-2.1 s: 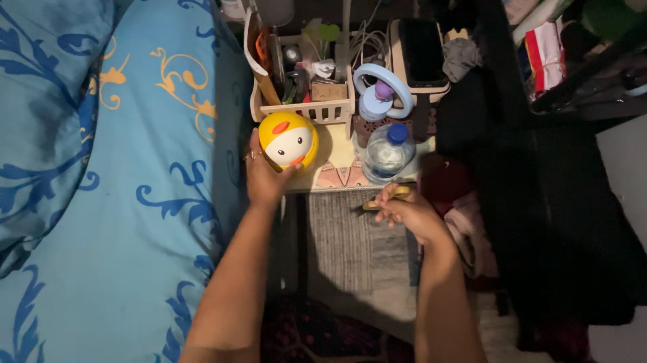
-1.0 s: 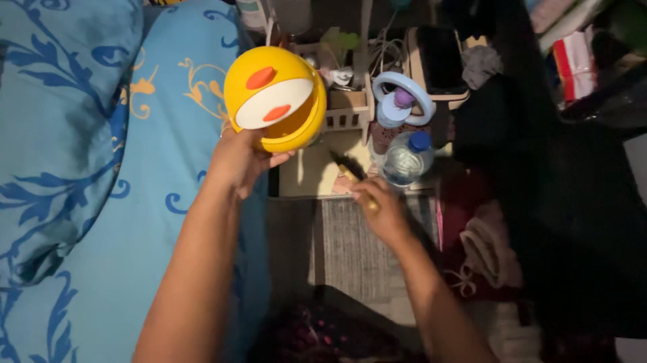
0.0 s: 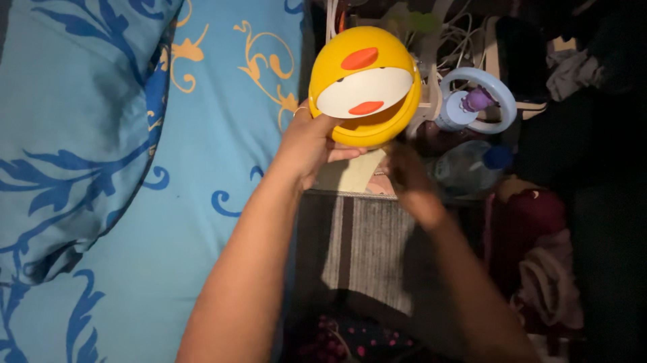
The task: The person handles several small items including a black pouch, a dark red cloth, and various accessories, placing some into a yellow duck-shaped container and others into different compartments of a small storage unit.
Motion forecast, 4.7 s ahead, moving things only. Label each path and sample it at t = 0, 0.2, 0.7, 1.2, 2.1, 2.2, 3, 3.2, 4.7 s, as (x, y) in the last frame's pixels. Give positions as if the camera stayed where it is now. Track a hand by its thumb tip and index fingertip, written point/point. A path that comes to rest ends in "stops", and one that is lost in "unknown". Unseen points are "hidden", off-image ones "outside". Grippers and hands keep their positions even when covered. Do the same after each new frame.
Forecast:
yellow duck-shaped container: (364, 88) (366, 83) (366, 86) (362, 91) (380, 110) (374, 105) (374, 117) (372, 106) (375, 102)
yellow-handled brush with black bristles: (390, 167) (352, 175) (371, 245) (365, 256) (365, 256) (365, 256) (365, 256) (365, 256) (356, 234)
crumpled white wrapper: hidden hidden hidden hidden (375, 144) (377, 136) (364, 144) (365, 134) (384, 137)
left hand: (342, 105)/(344, 96) (343, 103)/(344, 93) (343, 102)/(346, 92) (339, 103)/(341, 91) (356, 125)/(364, 113) (350, 124)/(357, 108) (350, 125)/(353, 106) (345, 122)/(345, 103) (355, 116)/(360, 106)
right hand: (386, 175)/(388, 160) (348, 163)/(347, 159) (375, 258)/(369, 242) (312, 184)/(318, 178) (393, 176)/(412, 144) (381, 205)/(395, 184) (376, 263)/(364, 243) (382, 284)/(368, 264) (362, 232)/(354, 234)

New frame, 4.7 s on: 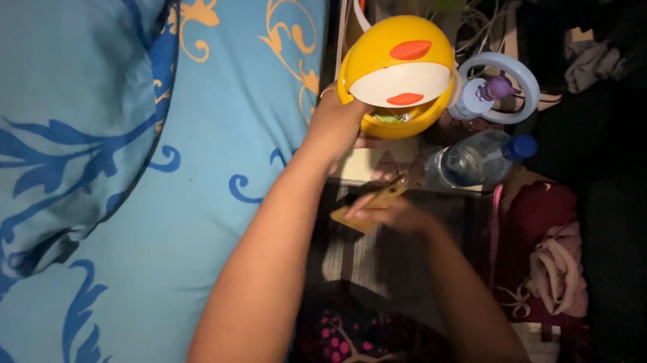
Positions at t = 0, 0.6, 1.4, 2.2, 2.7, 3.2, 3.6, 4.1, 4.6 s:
yellow duck-shaped container: (397, 78) (399, 69) (396, 59) (406, 64) (403, 68) (394, 76) (376, 121) (339, 137) (338, 138)
yellow-handled brush with black bristles: (359, 217) (363, 197) (368, 175) (408, 174) (409, 162) (392, 207) (406, 233) (437, 253) (485, 265)
crumpled white wrapper: (402, 116) (416, 102) (400, 102) (395, 112) hidden hidden hidden hidden hidden
left hand: (376, 90)/(379, 81) (371, 89)/(375, 80) (367, 85)/(372, 83) (368, 81)/(359, 60) (368, 84)/(362, 61) (370, 87)/(358, 67) (359, 124)/(355, 119) (329, 145)/(322, 150) (330, 163)/(315, 158)
right hand: (361, 216)/(352, 217) (358, 165)/(352, 159) (377, 154)/(372, 149) (385, 147)/(380, 138) (385, 174)/(381, 166) (384, 219)/(376, 218) (394, 224)/(385, 219) (413, 236)/(405, 231) (446, 245)/(437, 239)

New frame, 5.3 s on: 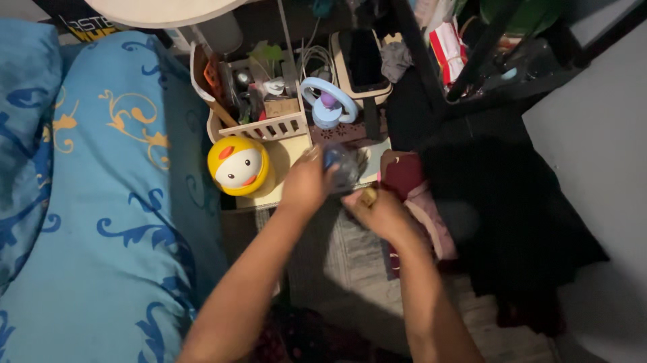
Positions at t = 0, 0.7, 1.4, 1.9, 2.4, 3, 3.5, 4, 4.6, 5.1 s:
yellow-handled brush with black bristles: (367, 196) (360, 167) (304, 177) (307, 154) (329, 215) (352, 235) (341, 237) (336, 280) stops
clear water bottle with blue cap: (340, 167) (265, 206) (273, 197) (275, 199) (276, 195) (292, 177) (300, 153) (293, 145) stops
dark red cloth with pink trim: (533, 313) (533, 313) (533, 313) (533, 313) (533, 313) (533, 313) (533, 313) (533, 313) (533, 313) (523, 301)
left hand: (337, 163)/(321, 140) (262, 201)/(245, 184) (265, 198)/(249, 185) (254, 200)/(248, 189) (254, 196)/(247, 180) (280, 154)/(267, 140) (287, 148)/(278, 121) (364, 205)/(342, 187) (386, 206)/(376, 210) (372, 221)/(359, 210)
right hand: (348, 207)/(345, 205) (343, 185)/(339, 180) (298, 188)/(294, 185) (294, 159)/(295, 159) (316, 203)/(319, 205) (350, 224)/(345, 225) (334, 250)/(331, 249) (498, 260)/(488, 224) (550, 218)/(552, 207) (527, 285)/(534, 283)

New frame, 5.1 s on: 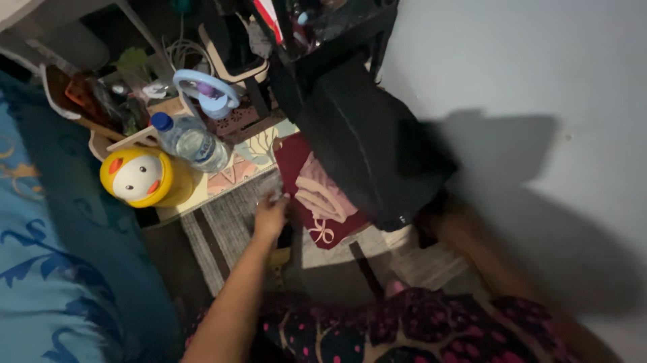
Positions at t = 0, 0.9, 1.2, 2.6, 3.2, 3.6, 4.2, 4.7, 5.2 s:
dark red cloth with pink trim: (433, 217) (344, 233) (317, 202) (342, 195) (280, 276) (279, 155) (275, 200) (268, 184) (319, 181)
left hand: (287, 196)/(276, 191) (339, 236)/(337, 193) (287, 219)/(258, 152) (304, 224)/(275, 120) (244, 133)/(258, 179) (207, 212)/(275, 259) (254, 204)/(260, 165) (264, 183)/(259, 167) (305, 182)/(305, 168)
right hand: (434, 203)/(440, 200) (406, 189)/(381, 186) (279, 113)/(307, 100) (339, 120)/(321, 90) (264, 242)/(239, 213) (280, 129)/(267, 100) (282, 191)/(263, 141) (325, 183)/(325, 137) (369, 168)/(352, 126)

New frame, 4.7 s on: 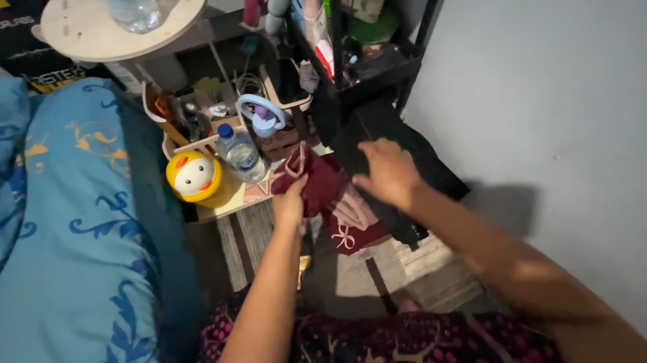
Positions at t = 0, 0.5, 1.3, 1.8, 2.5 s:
dark red cloth with pink trim: (309, 179) (350, 184) (352, 195) (351, 195) (358, 197)
pile of black, maroon and pink clothes: (384, 202) (384, 202) (384, 202) (383, 164) (380, 153)
left hand: (307, 176)/(305, 165) (340, 181)/(340, 173) (360, 189)/(338, 191) (330, 192)/(316, 211) (330, 190)/(323, 201)
right hand: (357, 182)/(362, 147) (393, 181)/(383, 145) (369, 228)/(369, 179) (420, 139)/(428, 141) (428, 130)/(417, 139)

